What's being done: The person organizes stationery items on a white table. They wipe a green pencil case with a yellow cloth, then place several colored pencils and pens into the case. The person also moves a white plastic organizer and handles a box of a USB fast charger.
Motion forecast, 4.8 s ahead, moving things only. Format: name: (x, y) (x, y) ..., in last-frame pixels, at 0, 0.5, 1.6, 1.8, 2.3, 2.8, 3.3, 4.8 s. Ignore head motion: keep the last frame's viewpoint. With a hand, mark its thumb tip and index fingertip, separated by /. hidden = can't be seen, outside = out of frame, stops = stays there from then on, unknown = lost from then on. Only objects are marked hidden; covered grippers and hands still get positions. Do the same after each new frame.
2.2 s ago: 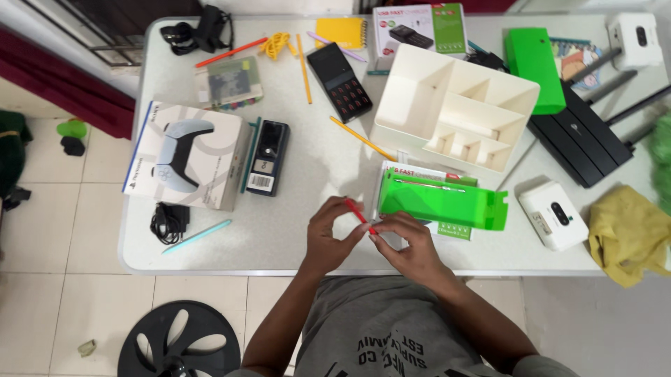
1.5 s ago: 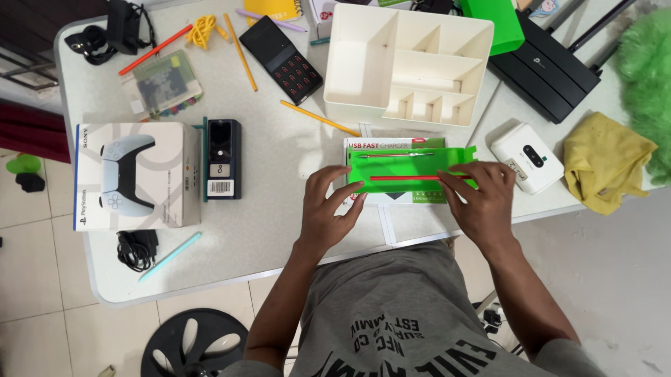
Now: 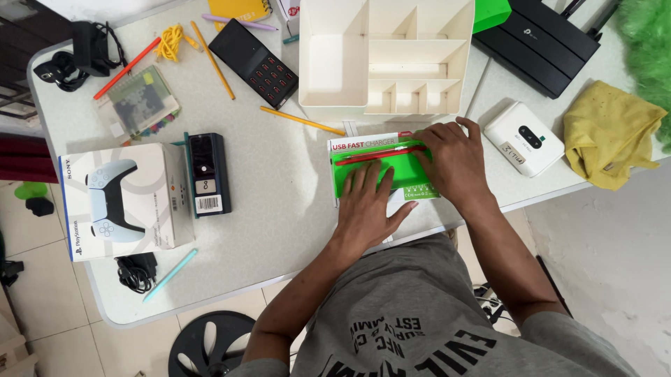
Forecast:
white pencil: (479, 86) (479, 86) (485, 84) (482, 84) (466, 101) (484, 103) (417, 122) (382, 166)
open green pencil case: (388, 168) (393, 166) (390, 165) (389, 166) (391, 167) (394, 170) (403, 170) (392, 170)
left hand: (414, 204)/(389, 170) (419, 200)/(397, 172) (473, 172)/(467, 133) (473, 171)/(466, 131) (475, 174)/(468, 134) (477, 177)/(471, 136) (422, 181)/(412, 143) (408, 210)/(396, 180)
right hand: (418, 154)/(417, 139) (433, 145)/(437, 133) (464, 124)/(475, 120) (462, 124)/(473, 122) (466, 127)/(474, 128) (487, 140)/(492, 138) (457, 152)/(463, 142) (418, 167)/(422, 157)

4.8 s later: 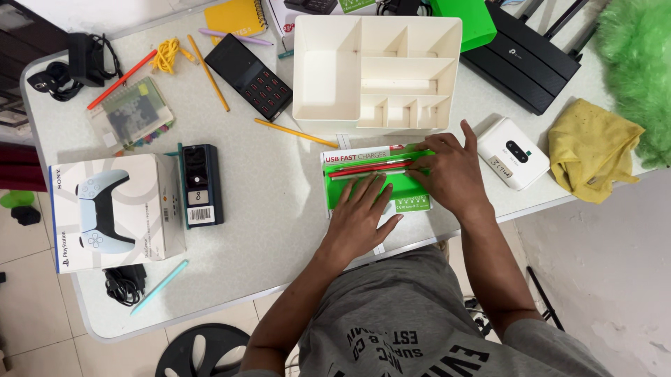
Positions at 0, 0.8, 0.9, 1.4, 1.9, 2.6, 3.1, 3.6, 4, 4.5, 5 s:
yellow pencil: (297, 133) (297, 133) (297, 133) (297, 133) (297, 133) (295, 139) (297, 133) (311, 151) (311, 146) (304, 144) (339, 146)
open green pencil case: (385, 178) (383, 178) (383, 179) (384, 179) (385, 177) (399, 176) stops
left hand: (401, 217)/(389, 187) (394, 209)/(379, 185) (393, 210)/(378, 186) (391, 211)/(376, 189) (385, 219)/(378, 198) (282, 151)/(277, 136) (280, 152)/(271, 133) (280, 160)/(276, 153) (279, 159)/(278, 154) (275, 158)/(271, 152) (309, 162)/(304, 157)
right hand: (410, 175)/(414, 165) (410, 176)/(411, 167) (409, 176)/(412, 168) (410, 171)/(413, 151) (403, 164)/(412, 145) (312, 167)/(311, 147) (316, 147)/(314, 148) (310, 153)/(305, 141) (305, 163)/(293, 142) (302, 160)/(284, 138) (348, 151)/(339, 137)

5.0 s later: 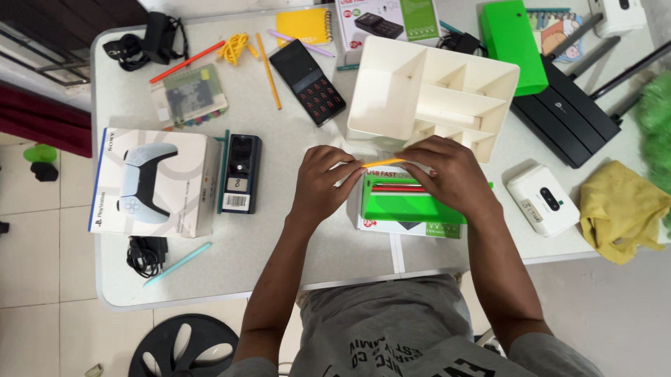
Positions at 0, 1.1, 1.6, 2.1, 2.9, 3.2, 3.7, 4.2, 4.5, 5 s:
red pen: (409, 188) (409, 188) (409, 188) (409, 188) (409, 188) (419, 183) (436, 181) stops
white pencil: (409, 194) (409, 194) (409, 194) (409, 194) (410, 190) (417, 189) (422, 190) (425, 189) (425, 187) (416, 186)
yellow pencil: (383, 162) (455, 189) (443, 193) (423, 194) (420, 194) (424, 192) (428, 194) (429, 193) (430, 189) (421, 189)
left hand: (364, 171)/(360, 165) (417, 194)/(416, 188) (409, 195)/(409, 193) (446, 238)/(435, 206) (429, 238)/(415, 201) (434, 236)/(420, 196) (443, 240)/(430, 198) (438, 239)/(431, 197) (437, 238)/(430, 197) (431, 230)/(420, 191)
right hand: (405, 168)/(400, 154) (484, 200)/(486, 188) (477, 201)/(479, 195) (465, 202)/(471, 195) (437, 211)/(430, 189) (438, 218)/(442, 189) (452, 235)/(443, 199) (448, 233)/(445, 205) (448, 224)/(448, 200) (437, 209)/(436, 185)

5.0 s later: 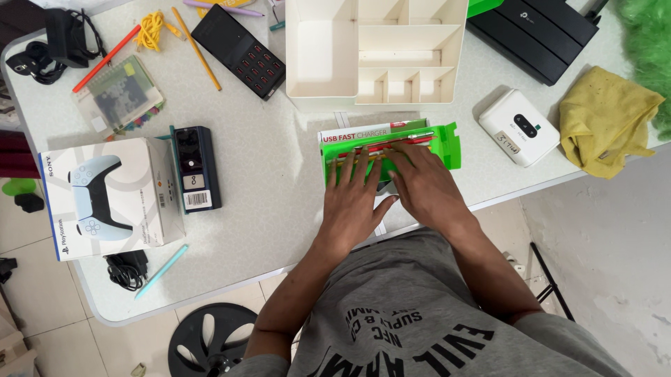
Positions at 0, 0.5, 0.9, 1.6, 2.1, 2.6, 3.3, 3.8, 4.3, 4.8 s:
red pen: (385, 146) (376, 150) (376, 155) (382, 155) (424, 155) (407, 155) (372, 154) (383, 152) (399, 139) (399, 139)
white pencil: (375, 152) (374, 157) (376, 163) (380, 168) (394, 170) (394, 170) (394, 170) (394, 170) (394, 170) (389, 143)
yellow pencil: (374, 157) (375, 161) (375, 168) (382, 173) (394, 175) (394, 175) (394, 175) (394, 175) (390, 159) (392, 147)
clear pen: (396, 140) (374, 143) (372, 143) (375, 146) (395, 134) stops
left hand: (394, 198)/(376, 159) (395, 204)/(378, 169) (396, 206)/(378, 170) (397, 209)/(381, 171) (397, 208)/(384, 165) (395, 208)/(379, 174) (388, 214)/(375, 181) (394, 215)/(377, 180) (402, 215)/(383, 167) (414, 204)/(393, 158)
right hand: (393, 176)/(387, 149) (390, 156)/(388, 143) (385, 159)/(390, 150) (392, 157)/(393, 148) (433, 165)/(433, 150) (410, 159)/(419, 144) (365, 162)/(362, 151) (369, 171)/(364, 160) (397, 189)/(392, 167) (405, 183)/(403, 157)

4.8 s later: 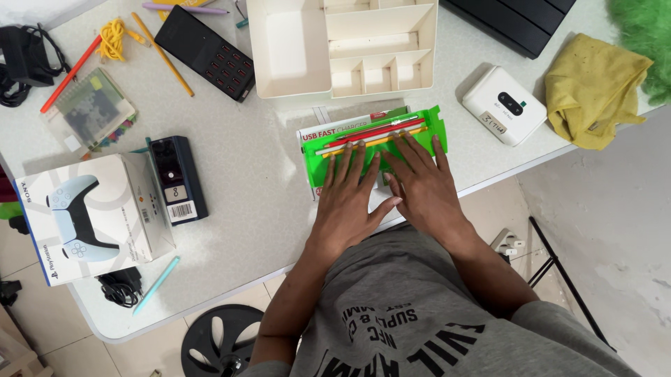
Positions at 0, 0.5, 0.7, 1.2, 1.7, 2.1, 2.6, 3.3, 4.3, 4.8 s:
red pen: (379, 131) (375, 133) (376, 132) (367, 147) stops
white pencil: (371, 138) (374, 139) (374, 137) (365, 154) stops
yellow pencil: (374, 142) (376, 142) (376, 140) (368, 157) stops
light blue pen: (155, 285) (155, 285) (155, 285) (155, 285) (155, 285) (155, 285) (155, 285) (175, 288) (187, 282) (236, 253)
left hand: (400, 200)/(376, 154) (405, 200)/(377, 150) (405, 201)/(377, 151) (395, 221)/(375, 169) (306, 269)/(292, 243) (236, 291)/(210, 274) (172, 310)/(149, 304) (158, 313)/(135, 312) (153, 315)/(139, 313) (206, 275)/(192, 274)
right hand: (389, 179)/(386, 152) (384, 171)/(383, 137) (384, 175)/(384, 137) (387, 180)/(375, 142) (308, 247)/(274, 242) (244, 290)/(209, 288) (192, 306)/(163, 303) (169, 298)/(157, 297) (184, 294)/(171, 293) (237, 273)/(224, 272)

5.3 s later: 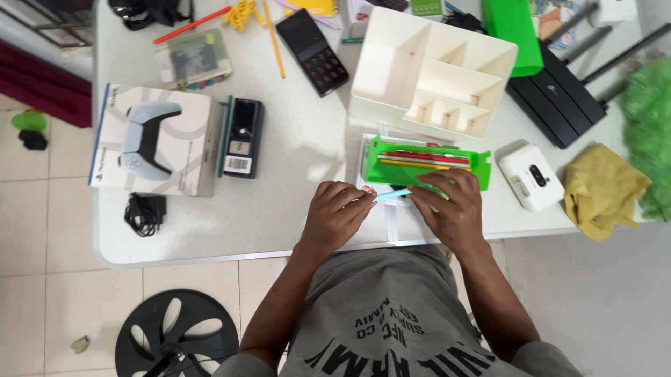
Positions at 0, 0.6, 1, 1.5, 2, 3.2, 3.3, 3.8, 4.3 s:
light blue pen: (392, 195) (423, 174) (416, 168) stops
open green pencil case: (427, 164) (427, 164) (427, 164) (427, 164) (423, 165) (419, 175) stops
left hand: (373, 203)/(375, 196) (399, 203)/(402, 183) (391, 197)/(391, 176) (382, 204)/(385, 180) (382, 206)/(385, 185) (309, 158)/(303, 140) (295, 144)/(285, 125) (236, 131)/(215, 114) (246, 140)/(222, 122)
right hand: (412, 196)/(412, 187) (449, 177)/(448, 170) (444, 176)/(442, 171) (444, 175)/(445, 169) (444, 176)/(448, 168) (422, 145)/(420, 120) (396, 140)/(390, 111) (271, 99)/(267, 92) (221, 94)/(215, 91)

